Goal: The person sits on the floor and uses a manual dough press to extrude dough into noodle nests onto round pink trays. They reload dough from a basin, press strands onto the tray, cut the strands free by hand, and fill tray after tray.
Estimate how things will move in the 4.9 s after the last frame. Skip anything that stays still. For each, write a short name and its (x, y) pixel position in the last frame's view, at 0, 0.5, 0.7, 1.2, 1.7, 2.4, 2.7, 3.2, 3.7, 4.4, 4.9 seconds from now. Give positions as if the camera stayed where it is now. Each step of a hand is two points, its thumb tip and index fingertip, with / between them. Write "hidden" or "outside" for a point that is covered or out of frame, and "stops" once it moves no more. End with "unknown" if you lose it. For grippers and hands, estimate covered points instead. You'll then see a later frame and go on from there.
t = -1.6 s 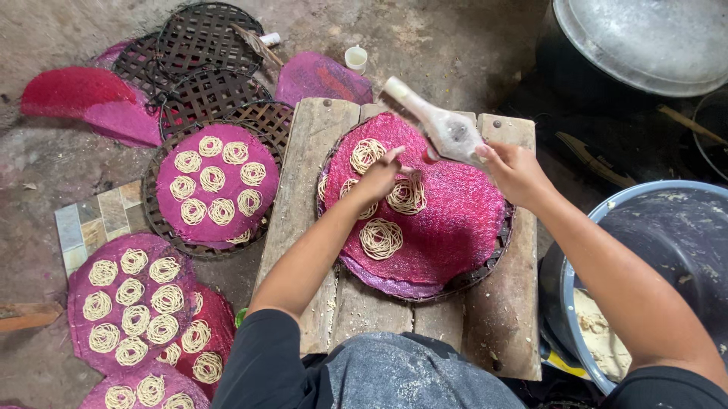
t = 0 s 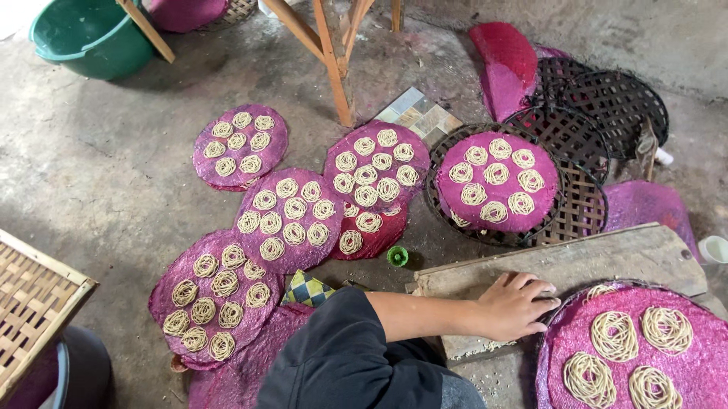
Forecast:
round woven tray with pink mesh liner: (637, 361) (645, 364) (658, 377) outside stops
left hand: (542, 332)/(556, 305) (550, 326)/(567, 295) (570, 312)/(595, 286) outside outside outside outside outside outside outside outside

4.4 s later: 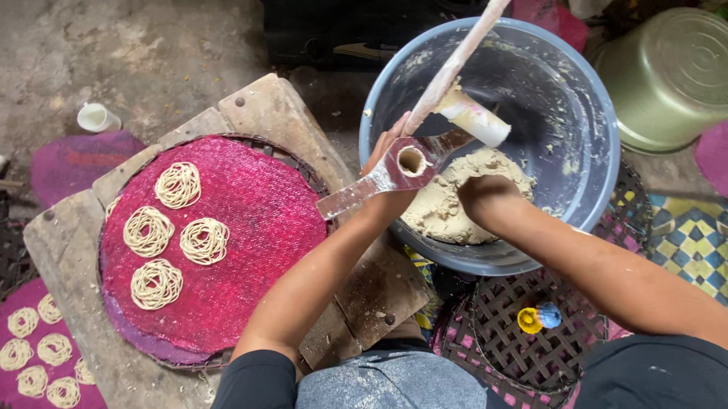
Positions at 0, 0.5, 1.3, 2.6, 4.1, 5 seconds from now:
manual dough press: (419, 148) (423, 139) (259, 206) (213, 221) (248, 283) (177, 279)
handful of dough: hidden (451, 209) (249, 223) (213, 236) (224, 300) hidden
left hand: (432, 163)/(414, 119) (431, 150)/(416, 120) (286, 223)/(264, 186) (219, 238)/(181, 202) (261, 315)/(244, 276) outside
right hand: (477, 202)/(477, 199) (450, 207)/(441, 202) (289, 217)/(264, 198) (260, 226)/(248, 220) (297, 237)/(260, 181) (262, 224)/(293, 270)

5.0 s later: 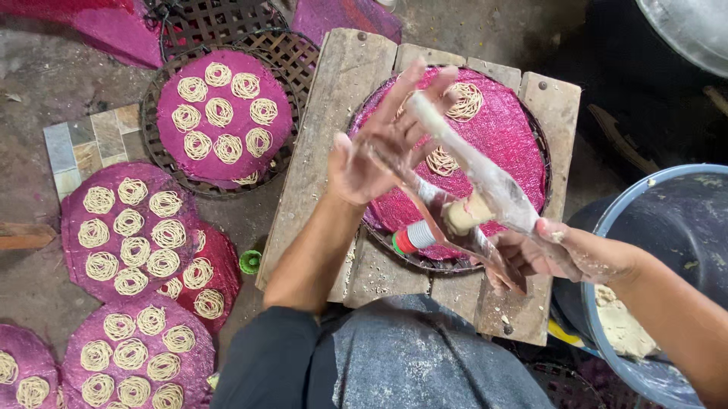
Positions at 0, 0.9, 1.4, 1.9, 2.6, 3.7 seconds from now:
manual dough press: (478, 207) (456, 158) (468, 153) (476, 149) (492, 203) (509, 198)
left hand: (356, 169)/(427, 89) (355, 70)/(377, 78) (371, 68)/(412, 66) (388, 165)/(393, 139) (396, 106)/(425, 129) (448, 166)/(461, 170)
right hand: (547, 224)/(486, 259) (492, 181)/(508, 191) (504, 175)/(513, 178) (504, 174)/(498, 172) (521, 222)/(518, 258) (542, 216)/(531, 212)

